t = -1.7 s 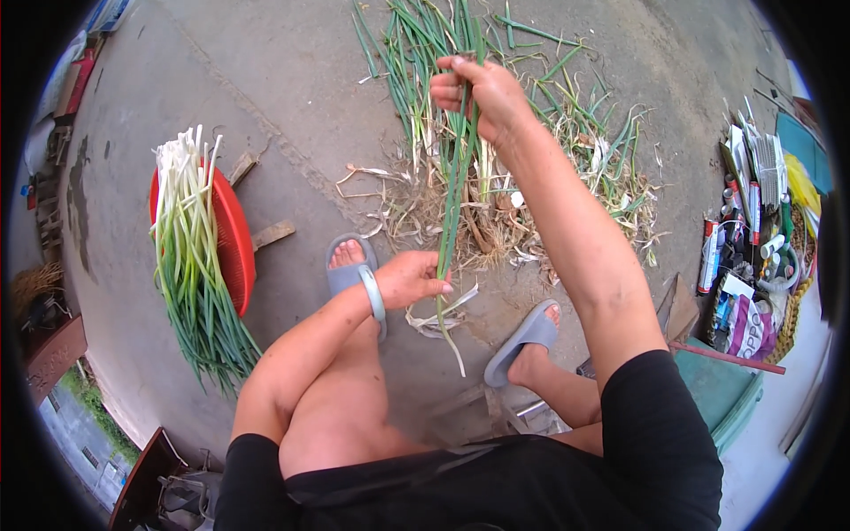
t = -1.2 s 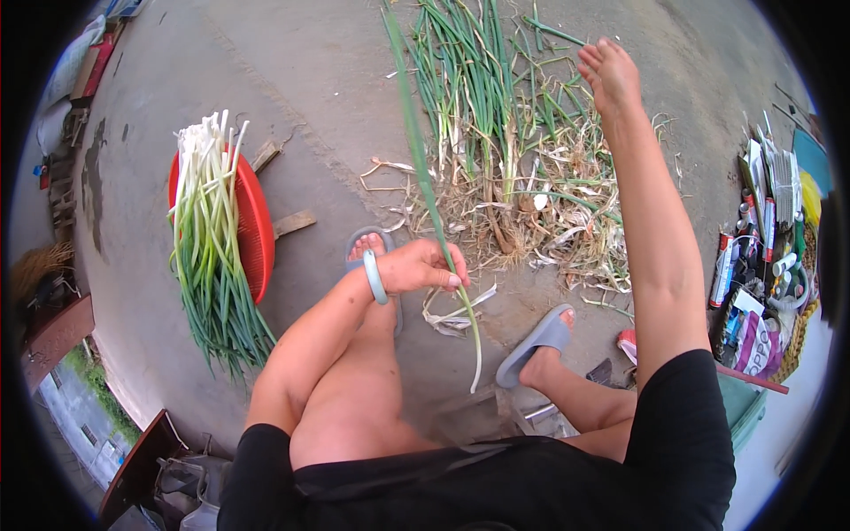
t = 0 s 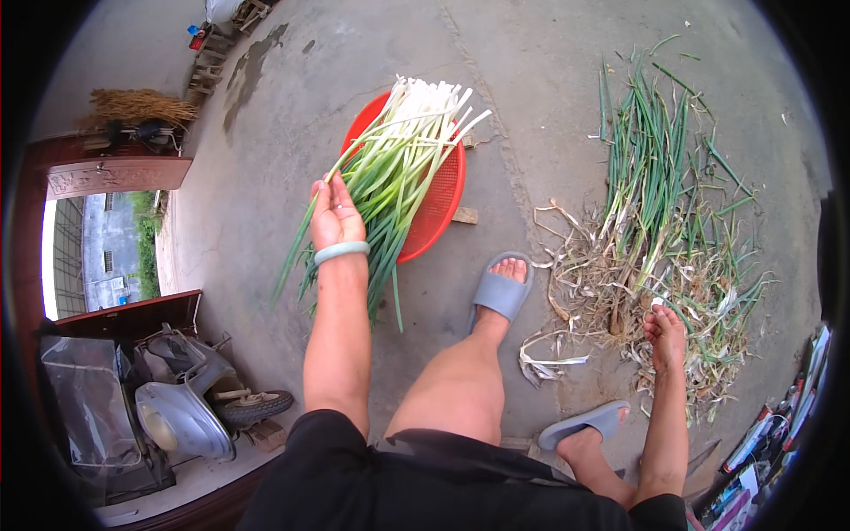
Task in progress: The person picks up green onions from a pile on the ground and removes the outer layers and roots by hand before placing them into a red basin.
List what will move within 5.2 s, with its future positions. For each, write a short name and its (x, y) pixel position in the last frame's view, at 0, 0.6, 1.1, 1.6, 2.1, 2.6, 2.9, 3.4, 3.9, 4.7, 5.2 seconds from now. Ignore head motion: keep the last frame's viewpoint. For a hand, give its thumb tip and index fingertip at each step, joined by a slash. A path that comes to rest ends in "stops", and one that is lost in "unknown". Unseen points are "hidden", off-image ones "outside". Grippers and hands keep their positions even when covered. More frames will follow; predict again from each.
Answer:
thick green onion with a bent leaf: hidden hidden hidden hidden (615, 220) (605, 225) (611, 226) (622, 229) (612, 219) (627, 243) (631, 249)
bunch of unpeeled green onions: (660, 212) (660, 212) (660, 212) (671, 233) (640, 211) (628, 217) (634, 219) (639, 223) (668, 240) (680, 234) (680, 234)
left hand: (319, 182)/(320, 181) (323, 194)/(337, 181) (522, 192)/(531, 184) (586, 259)/(590, 256) (608, 260)/(597, 264) (610, 245)/(610, 251) (611, 257)/(613, 257) (622, 277)/(624, 275) (618, 263)/(618, 263) (616, 294)/(612, 285) (616, 272)/(612, 263)
right hand: (659, 309)/(655, 307) (639, 298)/(632, 297) (644, 265)/(651, 268) (646, 275)/(643, 275) (598, 281)/(602, 275) (603, 285)/(602, 287) (600, 279)/(594, 273) (599, 283)/(593, 289) (658, 311)/(663, 304) (635, 254)/(627, 253) (636, 256)/(633, 254)

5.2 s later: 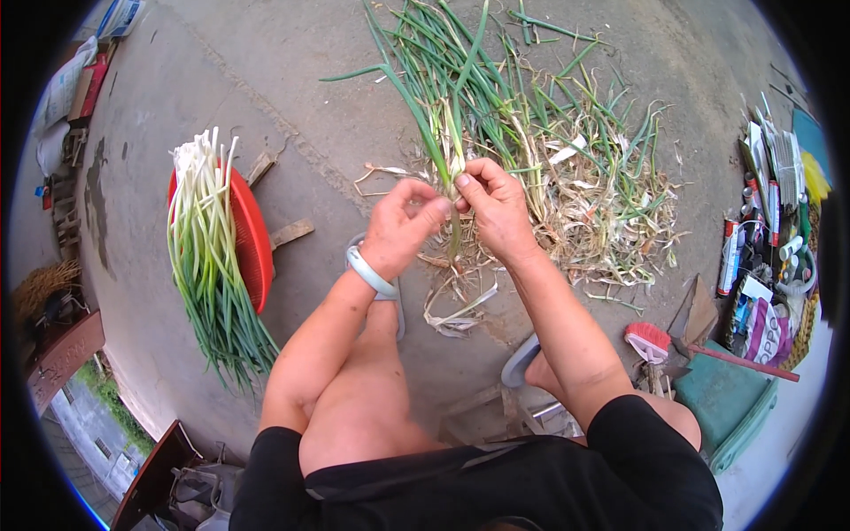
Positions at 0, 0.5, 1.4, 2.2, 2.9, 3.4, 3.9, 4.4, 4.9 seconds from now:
thick green onion with a bent leaf: (452, 173) (438, 192) (414, 170) (410, 173) (370, 180) (379, 172) (372, 182) (366, 186) (370, 178)
left hand: (446, 206)/(441, 198) (415, 171)/(424, 174) (367, 160)/(384, 160) (328, 161)/(349, 159) (402, 177)/(408, 156) (429, 184)/(436, 177) (428, 195)/(435, 186) (436, 205)/(443, 196) (432, 192)/(440, 187)
right hand: (461, 177)/(456, 176) (461, 177)/(455, 181) (604, 172)/(595, 165) (617, 140)/(601, 131) (518, 179)/(515, 184) (519, 197)/(509, 194) (520, 195)/(505, 192) (515, 197)/(511, 194) (528, 192)/(527, 189)

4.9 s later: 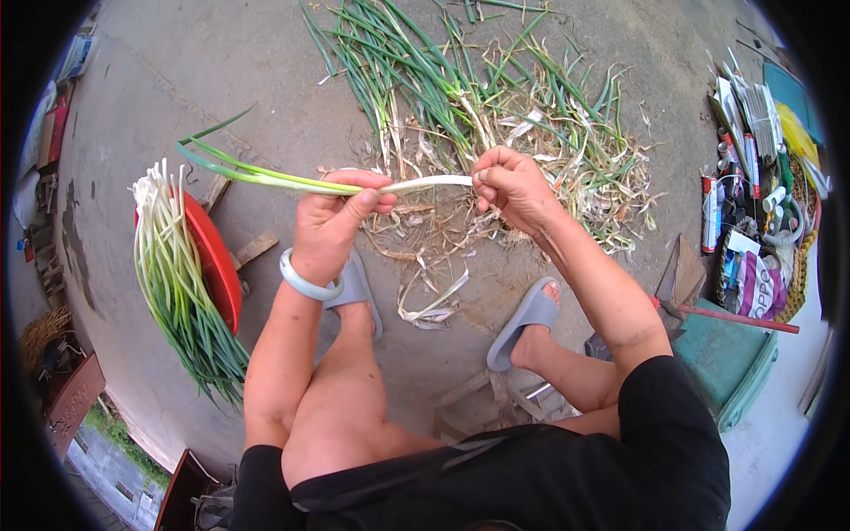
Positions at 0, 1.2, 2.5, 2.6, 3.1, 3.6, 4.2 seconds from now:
thick green onion with a bent leaf: (312, 186) (305, 170) hidden (68, 358) (167, 235) hidden hidden
bunch of unpeeled green onions: (464, 101) (464, 101) (464, 101) (464, 101) (464, 101) (464, 101) (431, 115)
left hand: (372, 191)/(381, 184) (349, 170)/(357, 158) unknown
right hand: (481, 174)/(479, 171) (516, 156)/(508, 165) (483, 224)/(488, 221) (484, 227)/(489, 223) (481, 229)/(483, 225) (494, 182)/(493, 180) (437, 174)/(438, 163)

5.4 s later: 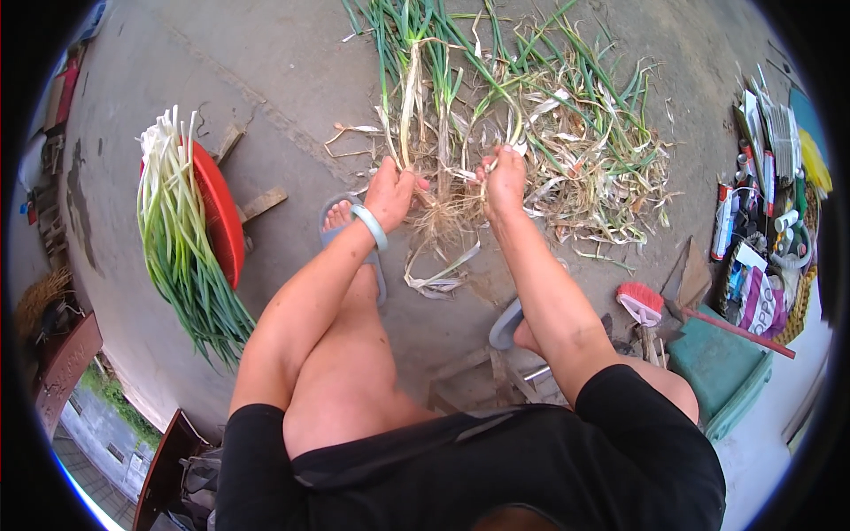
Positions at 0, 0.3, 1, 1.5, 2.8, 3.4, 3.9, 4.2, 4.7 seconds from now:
slender curved green onion: (515, 135) (542, 110) (485, 27) (399, 145) (381, 131) (393, 131) (369, 118) (380, 118) (362, 122)
left hand: (411, 168)/(411, 175) (414, 177)/(414, 180) (414, 184)/(404, 173) (393, 148)/(411, 142) (365, 111)/(372, 120) (375, 115)/(387, 120) (340, 94)/(359, 96) (352, 95)/(370, 97) (275, 87)/(295, 82)
right hand: (506, 147)/(493, 151) (535, 135)/(518, 138) (458, 171)/(438, 164) (420, 240)/(419, 239) (464, 208)/(460, 199) (422, 125)/(419, 128) (502, 120)/(499, 113) (426, 150)/(415, 135) (555, 207)/(548, 203)

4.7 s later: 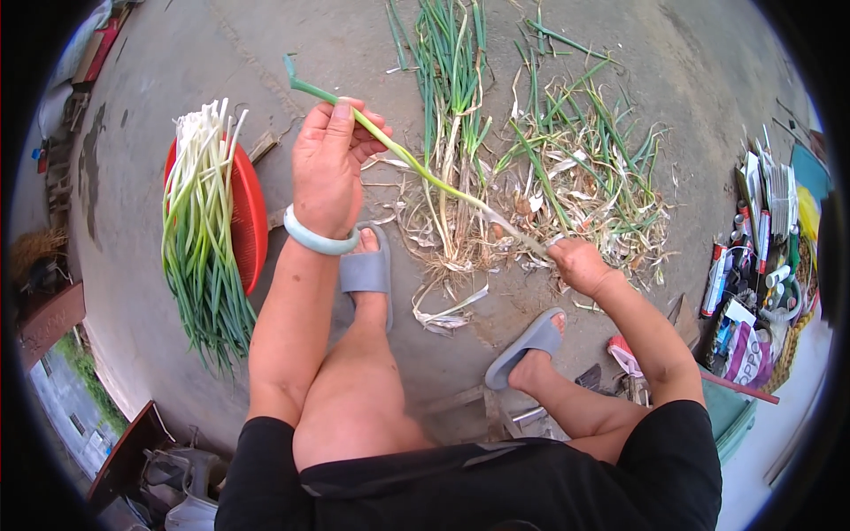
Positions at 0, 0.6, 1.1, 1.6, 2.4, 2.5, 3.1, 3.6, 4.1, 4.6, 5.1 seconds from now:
slender curved green onion: (405, 157) (420, 156) (401, 168) (386, 168) (371, 158) (372, 162) (382, 166) (393, 152) (210, 140) (191, 214) hidden
left hand: (344, 107)/(362, 107) (375, 116)/(391, 117) (436, 172)/(444, 161) (441, 181)/(448, 181) (407, 154)/(417, 155) (408, 158)/(418, 159) (424, 167)/(430, 168) (386, 143)/(394, 142) (202, 134)/(214, 124) (178, 249)/(186, 238) (181, 230)/(194, 216)
right hand: (561, 259)/(556, 255) (484, 213)/(479, 168) (465, 229)/(470, 243) (486, 226)/(482, 217) (546, 244)/(547, 234) (551, 233)/(551, 207) (498, 202)/(499, 200) (544, 190)/(549, 186) (540, 211)/(540, 198) (532, 225)/(530, 216) (518, 234)/(524, 239)

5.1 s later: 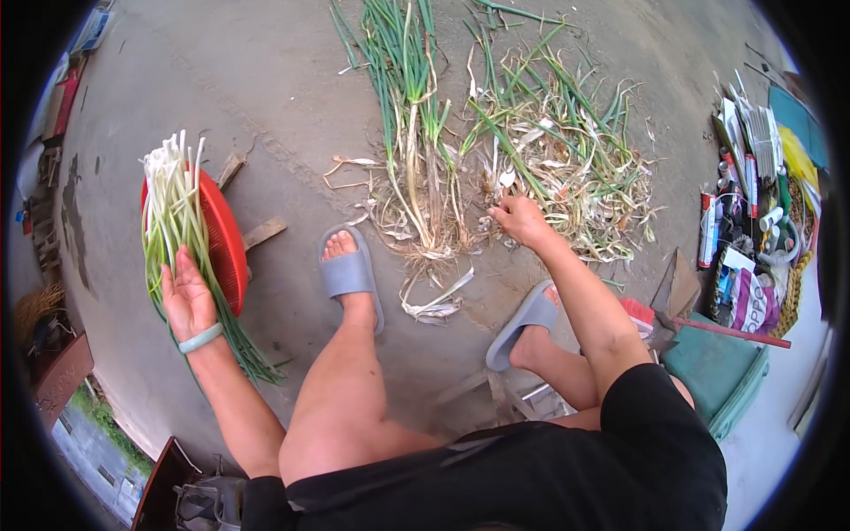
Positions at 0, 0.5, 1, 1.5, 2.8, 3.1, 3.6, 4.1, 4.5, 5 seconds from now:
green onion with thin leaves: hidden hidden hidden (408, 182) (386, 169) (403, 170) (406, 169) (406, 170) (385, 175) (365, 167)
bunch of unpeeled green onions: (416, 109) (416, 109) (408, 113) (418, 127) (420, 95) stops
left hand: (164, 267)/(173, 250) (235, 224)/(247, 210) (366, 204)/(374, 203) (419, 203)/(408, 201) (408, 210)/(415, 205) (418, 215)/(429, 212) (423, 220)/(431, 222) (420, 215)/(428, 217) (391, 181)/(401, 176) (366, 162)/(375, 166)
right hand: (495, 213)/(502, 216) (443, 195)/(438, 194) (412, 195)/(419, 190) (415, 194)/(412, 189) (440, 150)/(425, 144) (407, 177)/(380, 168) (409, 184)/(415, 186) (414, 173)/(408, 176) (402, 186)/(402, 188) (439, 168)/(431, 180)

